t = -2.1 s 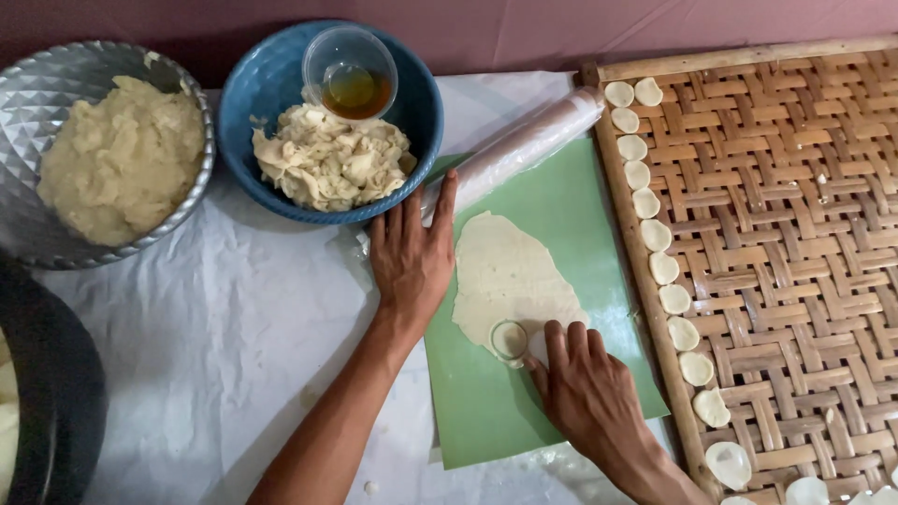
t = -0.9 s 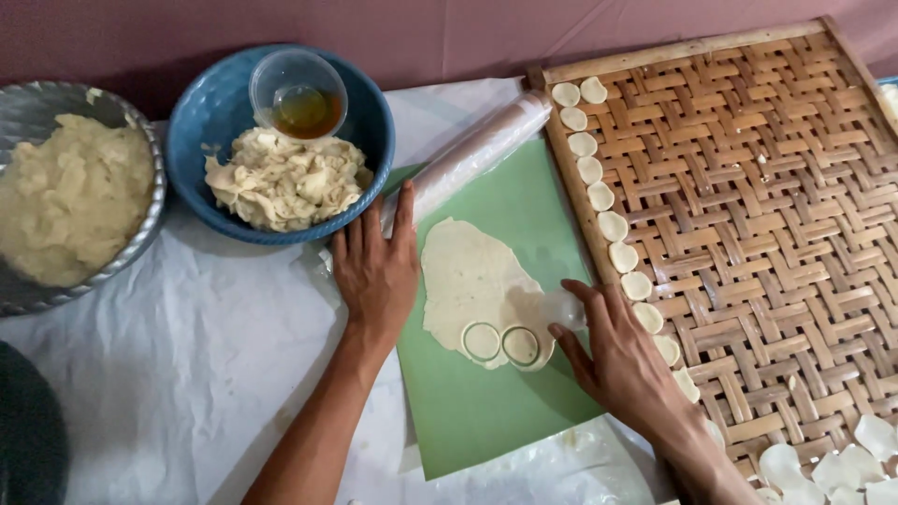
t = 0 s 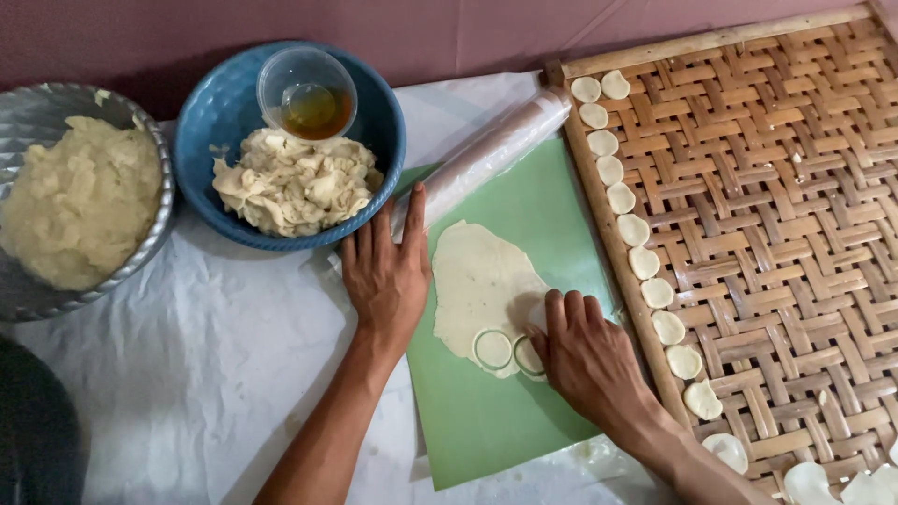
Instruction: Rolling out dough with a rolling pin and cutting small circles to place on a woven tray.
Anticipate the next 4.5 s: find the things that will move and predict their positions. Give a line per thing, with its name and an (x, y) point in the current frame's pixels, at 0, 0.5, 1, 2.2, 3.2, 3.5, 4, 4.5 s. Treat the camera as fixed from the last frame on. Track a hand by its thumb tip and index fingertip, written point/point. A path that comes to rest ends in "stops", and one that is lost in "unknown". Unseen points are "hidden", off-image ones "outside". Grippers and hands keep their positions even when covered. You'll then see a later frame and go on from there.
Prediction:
small translucent plastic cutter cup: (540, 314) (539, 316) (541, 317) (504, 311) (544, 276) (530, 282) stops
right hand: (530, 323)/(557, 307) (534, 327)/(557, 297) (533, 332)/(551, 297) (501, 328)/(516, 305) (553, 299)/(544, 251) (539, 305)/(538, 264) (519, 296)/(528, 269) (516, 298)/(528, 271)

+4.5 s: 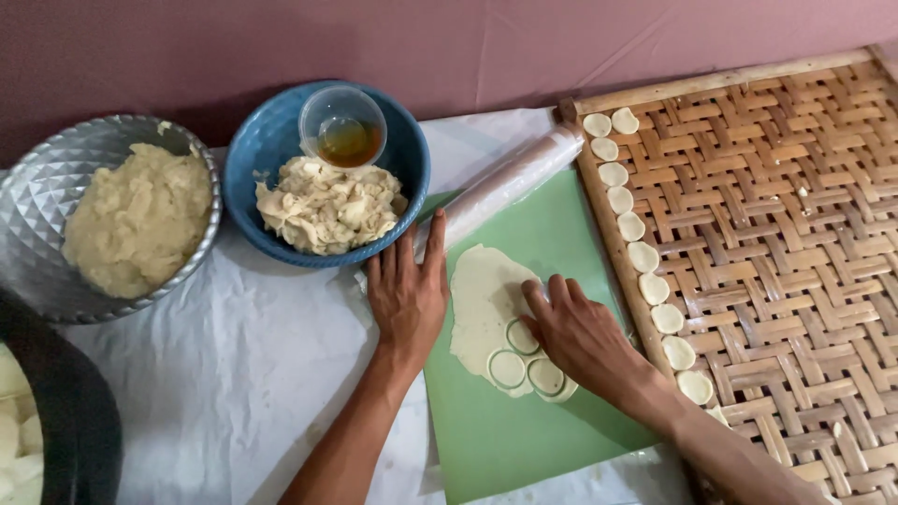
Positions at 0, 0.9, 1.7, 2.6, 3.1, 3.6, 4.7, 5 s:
small translucent plastic cutter cup: (532, 299) (516, 274) (507, 278) (485, 260) (476, 259) (475, 261) (475, 294) (467, 295)
right hand: (525, 315)/(536, 289) (520, 291)/(523, 255) (509, 290)/(514, 263) (492, 279)/(494, 243) (482, 273)/(490, 247) (480, 272)/(492, 247) (483, 311)/(486, 277) (472, 308)/(477, 279)

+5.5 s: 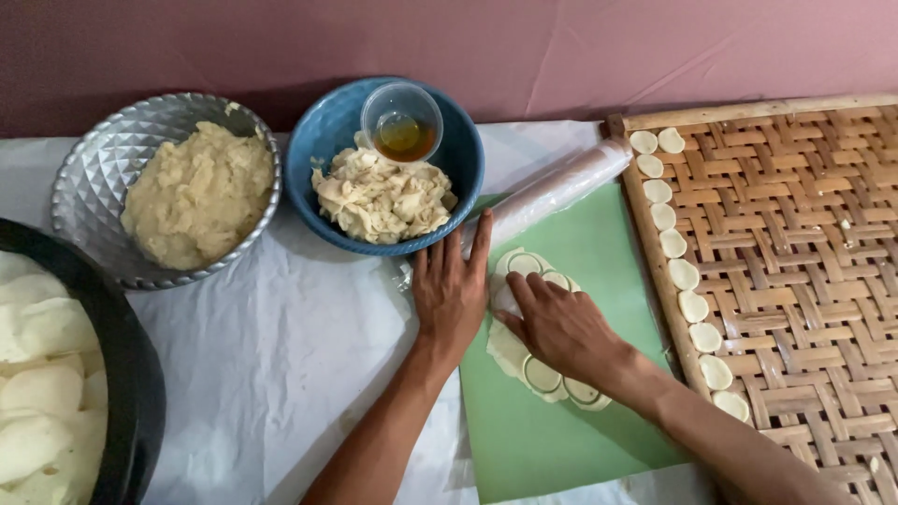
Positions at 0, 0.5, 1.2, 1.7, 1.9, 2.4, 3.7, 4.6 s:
small translucent plastic cutter cup: (507, 299) (510, 310) (516, 340) (507, 338) (506, 338) (566, 319) (417, 429) (417, 429)
left hand: (475, 240)/(489, 208) (475, 261)/(485, 207) (470, 258)/(480, 208) (476, 253)/(487, 207) (477, 255)/(487, 208) (488, 257)/(487, 211) (476, 325)/(484, 318) (499, 338)/(541, 323)
right hand: (509, 312)/(516, 280) (553, 331)/(549, 302) (513, 361)/(515, 314) (499, 347)/(528, 322) (503, 355)/(520, 319) (562, 331)/(571, 301) (525, 382)/(536, 345) (537, 363)/(538, 360)

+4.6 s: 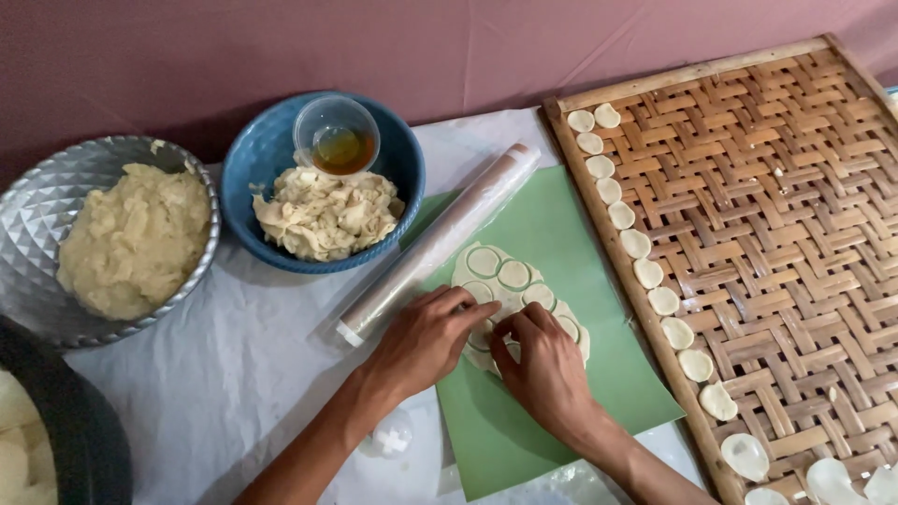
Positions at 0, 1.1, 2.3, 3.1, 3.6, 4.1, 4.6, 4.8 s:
small dough circle: (481, 334) (557, 252) (609, 146) stops
left hand: (460, 328)/(499, 307) (543, 253)/(550, 251) (598, 139)/(596, 137) (601, 140)/(597, 143) (561, 213)/(564, 215) (514, 300)/(520, 292) (529, 295)/(539, 281) (531, 297)/(532, 291)
right hand: (502, 347)/(503, 343) (567, 257)/(566, 242) (621, 147)/(621, 137) (617, 157)/(617, 149) (606, 236)/(600, 219) (555, 305)/(550, 286) (548, 302)/(553, 298) (553, 305)/(556, 297)

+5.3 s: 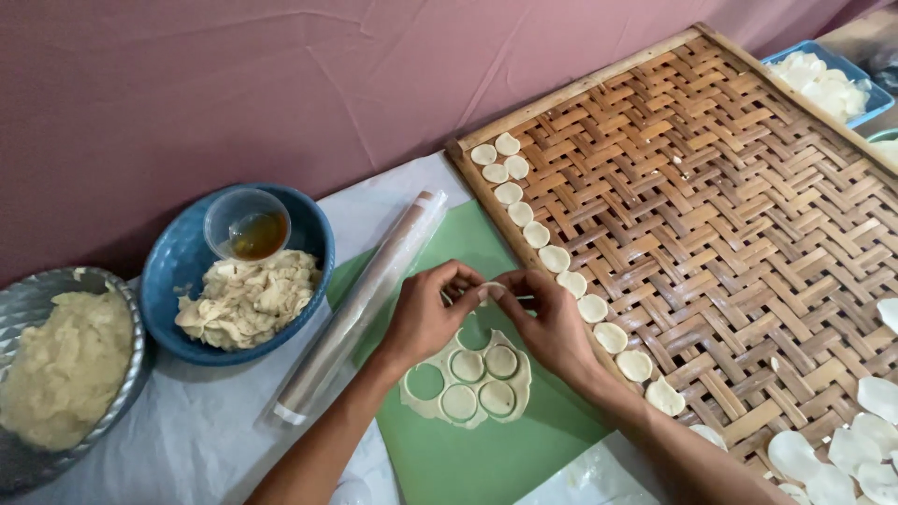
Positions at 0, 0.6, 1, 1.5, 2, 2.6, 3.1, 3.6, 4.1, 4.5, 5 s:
small dough circle: (488, 290) (532, 196) (534, 184) (529, 196) stops
small dough circle: (445, 319) (445, 319) (445, 319) (445, 319) (445, 319) (445, 319) (445, 319) (441, 316) (527, 229) (542, 218) (540, 223)
left hand: (484, 296)/(483, 287) (526, 201)/(529, 195) (527, 185)/(525, 183) (521, 193)/(517, 193) (519, 194)/(516, 195) (458, 279)/(459, 269) (421, 327)/(429, 315) (436, 306)/(445, 299) (523, 235)/(524, 233) (533, 214)/(534, 214) (528, 219)/(526, 215)
right hand: (492, 296)/(494, 286) (541, 193)/(543, 185) (542, 179)/(544, 173) (537, 192)/(538, 186) (533, 195)/(534, 193) (510, 249)/(509, 234) (455, 324)/(457, 318) (446, 327)/(448, 320) (536, 237)/(538, 232) (549, 218)/(549, 208) (545, 219)/(554, 208)

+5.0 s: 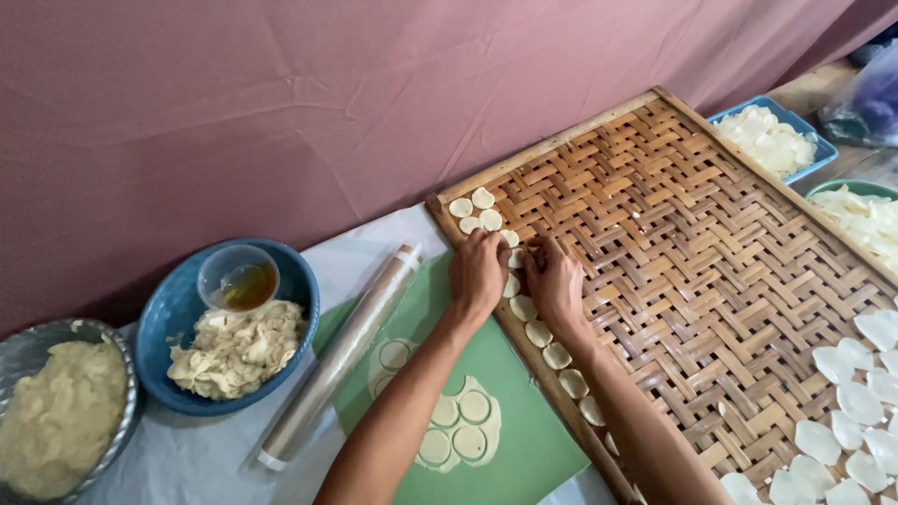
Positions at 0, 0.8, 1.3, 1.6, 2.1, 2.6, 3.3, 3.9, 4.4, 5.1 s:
small dough circle: (394, 355) (394, 355) (394, 355) (402, 354) (395, 352) (471, 315) (544, 269) (532, 273) (529, 274) (527, 277)
left hand: (505, 253)/(503, 249) (378, 393)/(389, 392) (374, 400)/(381, 400) (370, 398)/(380, 402) (382, 365)/(395, 351) (456, 321)/(461, 313) (531, 268)/(534, 267) (520, 270)/(518, 263) (520, 273)/(518, 270) (480, 273)/(484, 270)
right hand: (521, 255)/(529, 245) (417, 356)/(405, 340) (401, 365)/(400, 350) (407, 352)/(419, 345) (398, 357)/(400, 348) (468, 321)/(473, 308) (547, 269)/(545, 255) (535, 272)/(541, 265) (531, 276)/(539, 275) (524, 282)/(533, 278)

